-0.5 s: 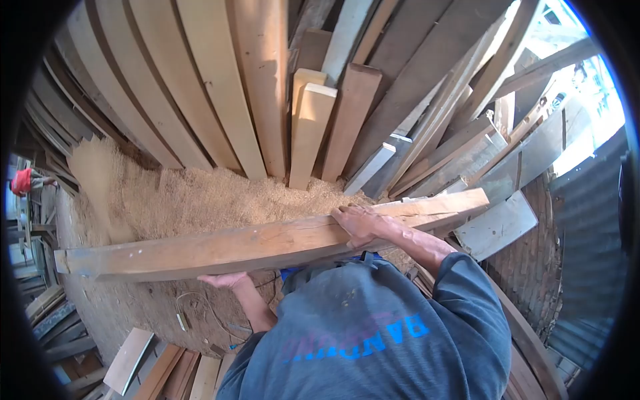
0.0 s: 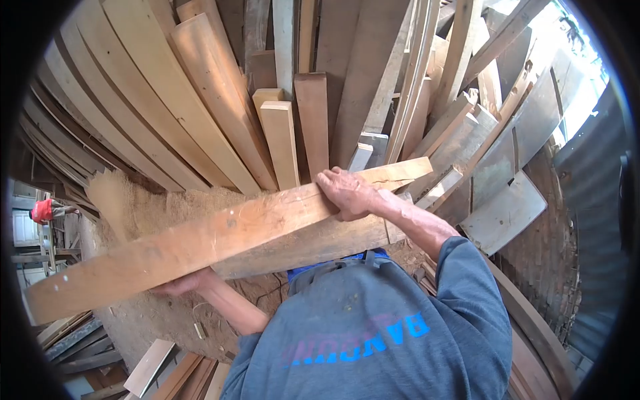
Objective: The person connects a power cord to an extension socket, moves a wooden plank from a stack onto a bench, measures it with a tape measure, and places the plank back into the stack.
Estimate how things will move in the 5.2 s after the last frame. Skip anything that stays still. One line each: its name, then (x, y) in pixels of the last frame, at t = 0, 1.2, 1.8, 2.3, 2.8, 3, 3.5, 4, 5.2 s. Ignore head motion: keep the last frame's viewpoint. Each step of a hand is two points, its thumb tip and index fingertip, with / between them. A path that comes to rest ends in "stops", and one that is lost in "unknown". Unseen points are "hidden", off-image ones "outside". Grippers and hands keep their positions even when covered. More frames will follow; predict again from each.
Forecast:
long thick wooden plank: (250, 226) (260, 84) (264, 82) (436, 66) (494, 80) (503, 79) (488, 81) (451, 21) (429, 50)
left hand: (149, 289)/(140, 254) (374, 127)/(408, 65) (389, 90)/(420, 44) (490, 63)/(451, 40) (496, 82)/(463, 30) (504, 88)/(469, 28) (486, 68)/(457, 26) (448, 78)/(426, 49) (351, 207)/(342, 197)
right hand: (340, 211)/(327, 182) (439, 172)/(458, 119) (454, 149)/(459, 104) (471, 119)/(474, 97) (502, 113)/(487, 94) (504, 114)/(495, 92) (491, 98)/(483, 91) (461, 81)/(452, 74) (411, 144)/(413, 142)

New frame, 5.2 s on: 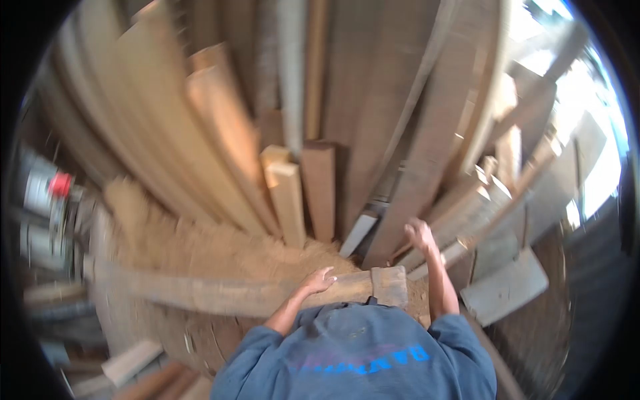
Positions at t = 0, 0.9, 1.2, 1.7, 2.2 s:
left hand: (337, 281)/(332, 268) (244, 345)/(246, 340) (232, 383)/(238, 383) (197, 360)/(202, 358) (178, 366)/(182, 365)
right hand: (408, 227)/(411, 224) (254, 299)/(255, 287) (241, 311)/(236, 296) (207, 316)/(211, 313) (119, 321)/(120, 318)

